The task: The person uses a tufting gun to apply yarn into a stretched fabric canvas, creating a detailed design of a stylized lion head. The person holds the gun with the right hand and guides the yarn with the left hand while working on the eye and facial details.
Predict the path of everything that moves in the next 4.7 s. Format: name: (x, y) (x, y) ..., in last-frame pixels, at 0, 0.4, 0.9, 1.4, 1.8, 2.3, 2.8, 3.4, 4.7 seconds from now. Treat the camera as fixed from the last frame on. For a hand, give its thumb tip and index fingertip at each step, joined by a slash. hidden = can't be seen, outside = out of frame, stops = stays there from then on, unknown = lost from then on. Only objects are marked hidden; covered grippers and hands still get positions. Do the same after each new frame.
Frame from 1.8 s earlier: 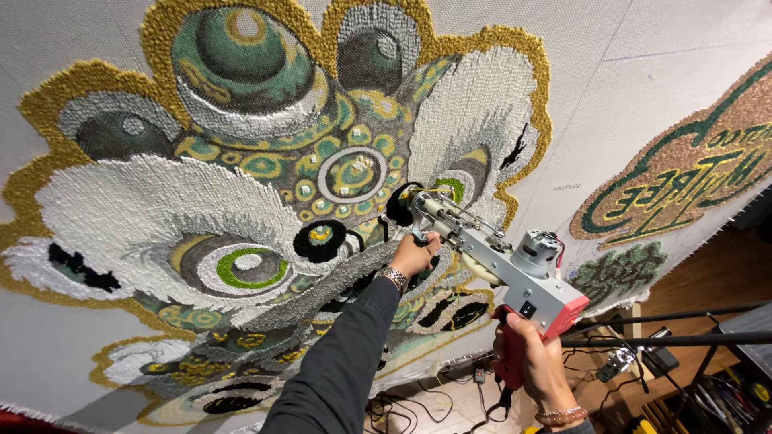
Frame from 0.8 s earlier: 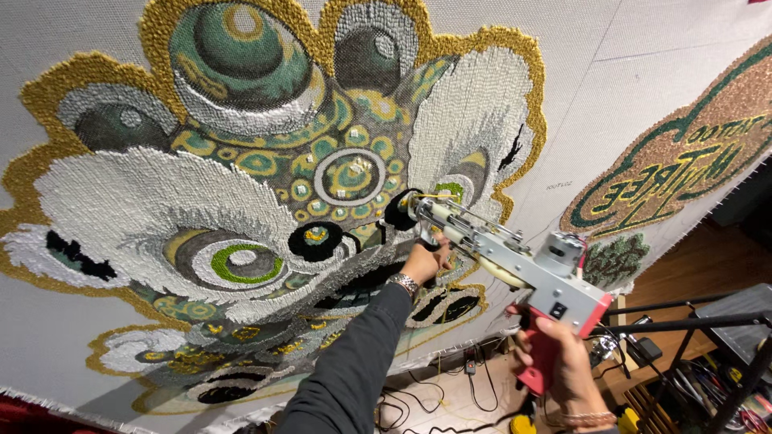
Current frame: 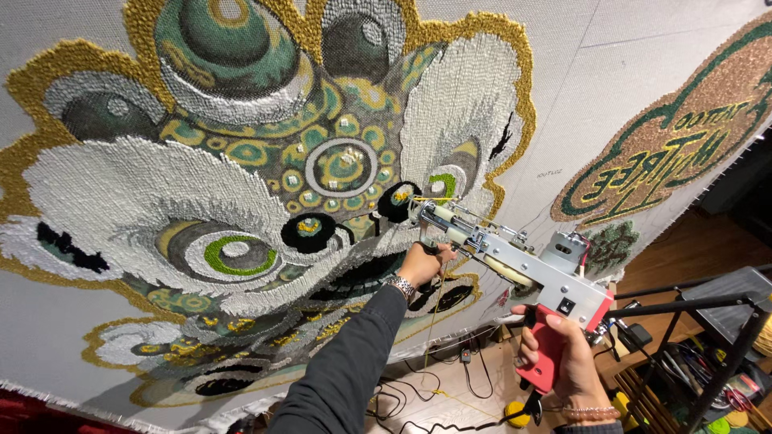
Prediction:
grey and red tufting gun: (528, 270) (522, 261) (488, 249) (489, 251) (494, 252) (529, 261) (544, 263) (533, 265) (491, 251)
left hand: (452, 251)/(452, 251) (450, 249)/(445, 253) (425, 228)/(424, 231) (424, 222)/(423, 227) (426, 223)/(427, 223) (452, 242)/(453, 237) (466, 245)/(463, 245) (457, 254)/(451, 256) (423, 230)/(422, 224)
right hand: (552, 317)/(516, 309) (542, 305)/(506, 300) (486, 290)/(487, 300) (489, 295)/(486, 295) (491, 294)/(489, 295) (552, 313)/(517, 301) (571, 317)/(531, 303) (557, 315)/(519, 305) (494, 297)/(492, 295)

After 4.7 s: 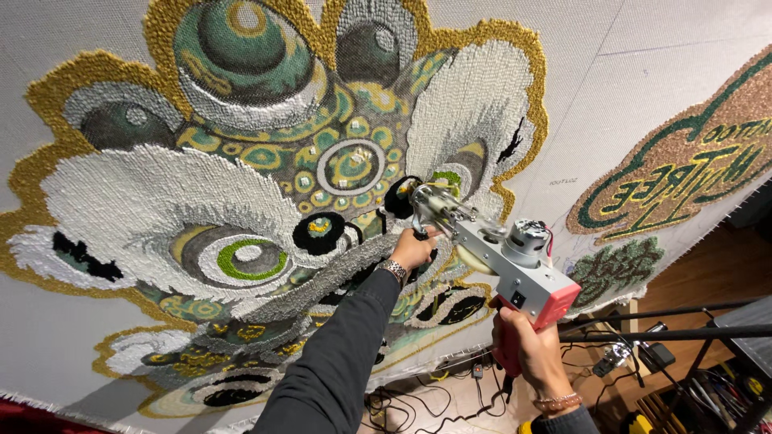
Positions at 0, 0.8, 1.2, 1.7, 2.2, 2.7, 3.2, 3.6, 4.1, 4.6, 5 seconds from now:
grey and red tufting gun: (504, 264) (514, 268) (551, 280) (548, 280) (545, 280) (541, 273) (507, 260) (508, 262) (514, 266) (519, 266) (560, 274)
yellow yarn strand: (429, 325) (438, 327) (448, 328) (442, 334) (441, 333) (444, 327) (439, 319) (438, 323) (439, 322) (443, 320) (454, 319)
left hand: (435, 240)/(434, 233) (444, 242)/(441, 233) (467, 258)/(467, 253) (469, 261)/(464, 262) (466, 263)/(459, 268) (466, 257)/(461, 254) (444, 238)/(441, 239) (442, 236)/(441, 235) (444, 237)/(443, 233) (448, 237)/(449, 233) (473, 253)/(473, 249)
right hand: (507, 311)/(504, 309) (522, 319)/(517, 312) (579, 338)/(540, 322) (575, 337)/(534, 322) (571, 333)/(531, 321) (563, 327)/(524, 315) (512, 311)/(497, 304) (512, 314)/(498, 308) (516, 314)/(505, 307) (526, 317)/(510, 301) (590, 334)/(547, 316)

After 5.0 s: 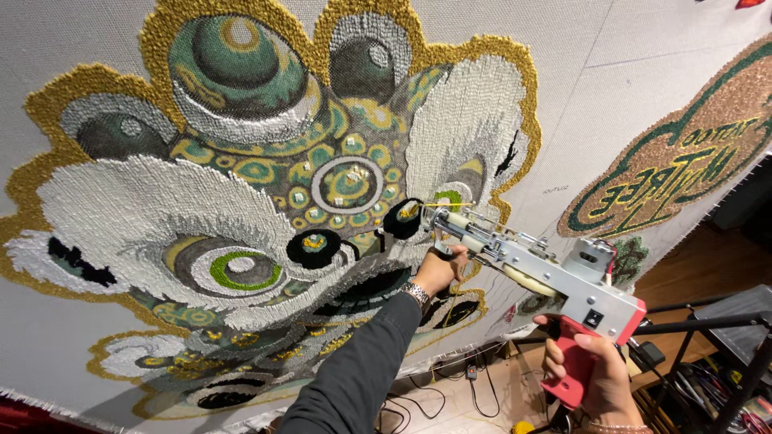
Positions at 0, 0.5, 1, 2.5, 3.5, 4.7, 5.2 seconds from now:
grey and red tufting gun: (552, 277) (551, 283) (538, 294) (498, 329) (348, 304) (357, 340) (408, 301)
yellow yarn strand: (449, 323) (449, 333) (432, 350) (414, 407) (557, 396) (328, 384) (353, 382)
left hand: (467, 257)/(467, 253) (468, 267)/(465, 259) (444, 275)/(447, 274) (407, 342)/(408, 338) (266, 334)/(264, 336) (286, 365)/(284, 360) (334, 336)/(332, 334)
right hand: (582, 337)/(540, 319) (581, 345)/(538, 326) (560, 341)/(528, 337) (603, 348)/(529, 361) (678, 405)/(698, 412) (462, 253)/(451, 249) (479, 338)/(449, 333)

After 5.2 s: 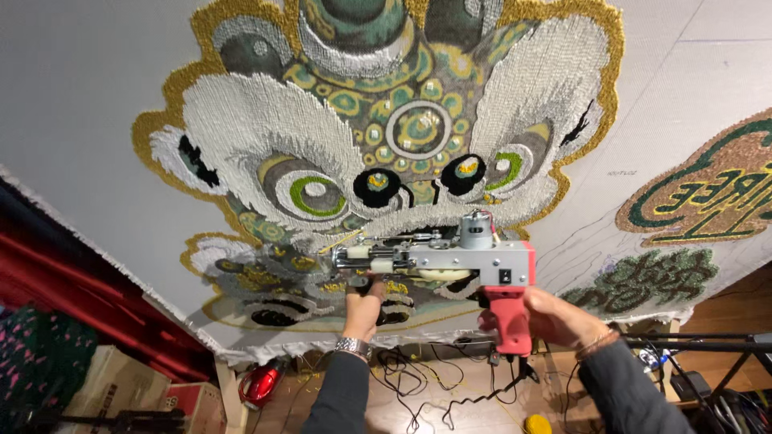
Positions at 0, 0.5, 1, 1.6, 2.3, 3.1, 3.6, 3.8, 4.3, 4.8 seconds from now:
grey and red tufting gun: (458, 260) (506, 270) (502, 286) (523, 299) (521, 293) (519, 292) (517, 292) (515, 293) (502, 283) (455, 274)
yellow yarn strand: (392, 325) (425, 340) (408, 337) (394, 337) (423, 322) (419, 319) (420, 320) (421, 320) (423, 316) (406, 309)
left hand: (382, 282)/(381, 280) (427, 280)/(426, 286) (421, 285)/(417, 294) (437, 289)/(435, 275) (442, 268)/(433, 268) (435, 270)/(430, 270) (435, 269)/(429, 269) (434, 268)/(428, 268) (427, 257)/(422, 256) (400, 238)/(394, 230)
right hand: (523, 299)/(494, 294) (541, 292)/(528, 301) (529, 311)/(519, 316) (536, 333)/(537, 336) (516, 321)/(516, 327) (515, 323)/(518, 328) (512, 321)/(514, 327) (511, 322)/(514, 328) (491, 313)/(490, 322) (432, 309)/(449, 294)

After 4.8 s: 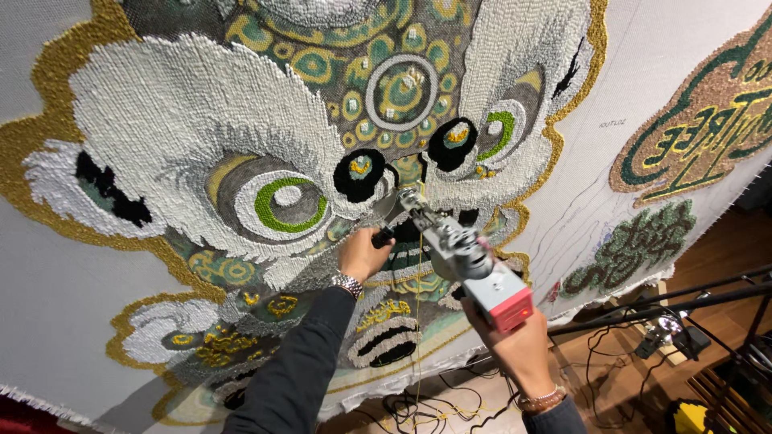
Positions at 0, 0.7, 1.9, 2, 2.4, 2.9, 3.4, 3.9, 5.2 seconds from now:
grey and red tufting gun: (470, 263) (471, 269) (469, 259) (470, 259) (466, 262) (466, 256) (463, 254) (462, 250) (465, 240)
yellow yarn strand: (419, 319) (418, 322) (414, 310) (415, 310) (424, 308) (423, 308) (421, 305) stops
left hand: (393, 242)/(382, 235) (376, 233)/(370, 229) (377, 229)/(372, 216) (378, 228)/(372, 215) (379, 227)/(373, 223) (380, 225)/(372, 217) (382, 218)/(376, 216) (382, 216)/(378, 218) (387, 215)/(379, 204)
right hand: (468, 305)/(481, 284) (456, 306)/(462, 330) (457, 307)/(460, 316) (456, 307)/(462, 310) (453, 308)/(467, 291) (455, 302)/(468, 282) (461, 300)/(469, 285) (467, 299)/(473, 290) (486, 288)/(501, 275)

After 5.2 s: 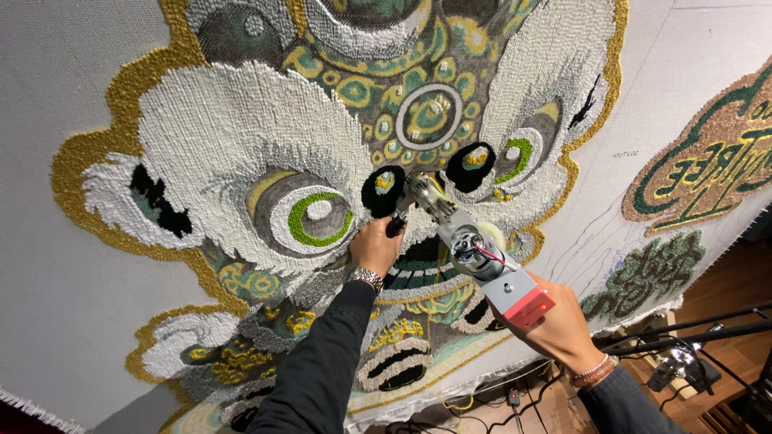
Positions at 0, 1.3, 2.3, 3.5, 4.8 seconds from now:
grey and red tufting gun: (478, 258) (563, 241) (569, 276) (551, 277) (498, 282)
yellow yarn strand: (429, 319) (454, 328) (466, 346) (449, 347) (419, 328)
left hand: (402, 231)/(394, 221) (472, 246)/(482, 242) (469, 279)/(476, 280) (459, 277)/(460, 281) (429, 263)/(419, 268)
right hand: (500, 304)/(514, 292) (590, 289)/(573, 271) (596, 320)/(583, 319) (573, 315)/(549, 316) (495, 323)/(495, 338)

